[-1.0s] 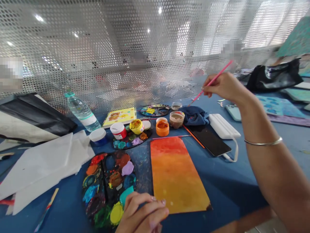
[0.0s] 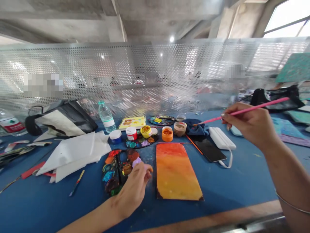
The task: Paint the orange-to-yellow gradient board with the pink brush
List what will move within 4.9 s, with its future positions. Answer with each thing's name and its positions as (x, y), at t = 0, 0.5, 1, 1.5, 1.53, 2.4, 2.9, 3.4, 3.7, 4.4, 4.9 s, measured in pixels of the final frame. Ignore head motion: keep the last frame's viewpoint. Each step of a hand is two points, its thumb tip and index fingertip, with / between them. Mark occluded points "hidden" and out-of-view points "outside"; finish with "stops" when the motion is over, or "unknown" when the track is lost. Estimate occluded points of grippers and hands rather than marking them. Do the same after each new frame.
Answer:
pink paintbrush: (241, 112) (206, 130) (205, 140) (206, 142) (206, 142) (208, 143) (213, 143) (214, 130) (214, 132) (217, 153) (210, 162)
left hand: (145, 174)/(152, 173) (147, 168)/(156, 161) (152, 165)/(156, 159) (151, 168)/(157, 161) (151, 168)/(157, 161) (150, 166)/(157, 160) (149, 167)/(158, 161) (150, 167)/(157, 159) (150, 167)/(157, 159) (152, 166)/(158, 159) (153, 167)/(158, 159)
right hand: (221, 116)/(224, 119) (197, 127)/(205, 133) (195, 138)/(201, 143) (195, 139)/(202, 144) (195, 139)/(202, 144) (196, 139)/(204, 145) (198, 140)/(209, 146) (206, 128)/(207, 129) (207, 129)/(210, 132) (210, 153)/(220, 152) (203, 166)/(213, 163)

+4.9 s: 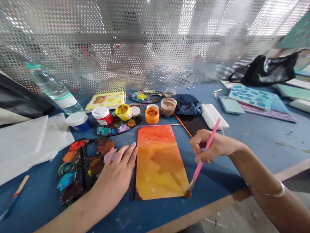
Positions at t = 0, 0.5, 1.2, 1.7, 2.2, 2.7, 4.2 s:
pink paintbrush: (203, 158) (206, 152) (208, 152) (209, 150) (211, 170) (193, 213) (193, 147)
right hand: (194, 164)/(206, 157) (195, 158)/(210, 152) (196, 158)/(212, 153) (196, 154)/(215, 151) (188, 176)/(198, 177) (173, 210)/(176, 221) (176, 141)/(182, 147)

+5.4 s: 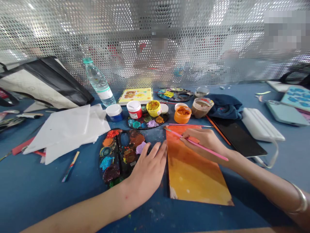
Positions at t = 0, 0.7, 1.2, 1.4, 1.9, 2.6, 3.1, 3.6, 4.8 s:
pink paintbrush: (196, 144) (198, 144) (199, 144) (208, 142) (220, 87) (209, 89) (211, 85) (239, 74) (212, 88)
right hand: (184, 137)/(186, 143) (187, 137)/(187, 144) (188, 137)/(189, 143) (192, 137)/(192, 142) (204, 87)/(217, 94) (197, 92)/(196, 90) (198, 89)/(198, 86) (227, 71)/(237, 80) (199, 90)/(198, 87)

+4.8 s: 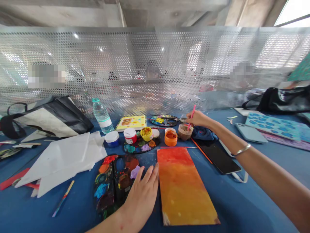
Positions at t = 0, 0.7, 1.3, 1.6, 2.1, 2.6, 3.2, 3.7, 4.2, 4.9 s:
pink paintbrush: (191, 117) (203, 115) (215, 129) (221, 134) (215, 132) (212, 132) (122, 158) (147, 137) (178, 143) (179, 146)
left hand: (153, 185)/(159, 174) (152, 185)/(159, 173) (151, 185)/(159, 174) (151, 184)/(159, 174) (152, 185)/(159, 175) (156, 189)/(160, 176) (158, 191)/(159, 181) (156, 191)/(160, 179) (156, 194)/(161, 181) (155, 194)/(161, 180)
right hand: (182, 119)/(182, 116) (193, 114)/(205, 118) (202, 128)/(208, 132) (208, 132)/(213, 135) (201, 130)/(205, 133) (200, 128)/(206, 131) (111, 163)/(116, 163) (138, 134)/(145, 137) (172, 145)/(176, 147) (172, 146)/(178, 147)

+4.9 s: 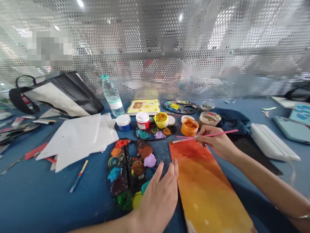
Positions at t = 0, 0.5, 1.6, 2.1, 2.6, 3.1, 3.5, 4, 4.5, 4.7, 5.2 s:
pink paintbrush: (204, 137) (210, 132) (170, 124) (211, 136) (213, 138) (210, 140) (212, 140) (216, 139) (215, 140) (216, 140) (213, 142)
right hand: (195, 137)/(202, 138) (199, 131)/(205, 134) (168, 117)/(173, 122) (203, 134)/(208, 138) (201, 136)/(205, 140) (200, 138)/(204, 142) (200, 138)/(204, 142) (202, 137)/(206, 141) (202, 138)/(206, 142) (203, 138)/(207, 142) (201, 140)/(205, 144)

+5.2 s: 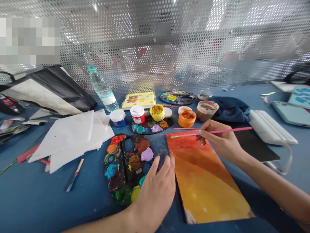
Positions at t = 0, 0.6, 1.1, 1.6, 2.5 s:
pink paintbrush: (210, 132) (217, 129) (211, 134) (223, 130) (210, 137)
right hand: (198, 130)/(201, 135) (201, 128)/(205, 131) (198, 132)/(203, 136) (203, 128)/(211, 134) (198, 134)/(203, 139)

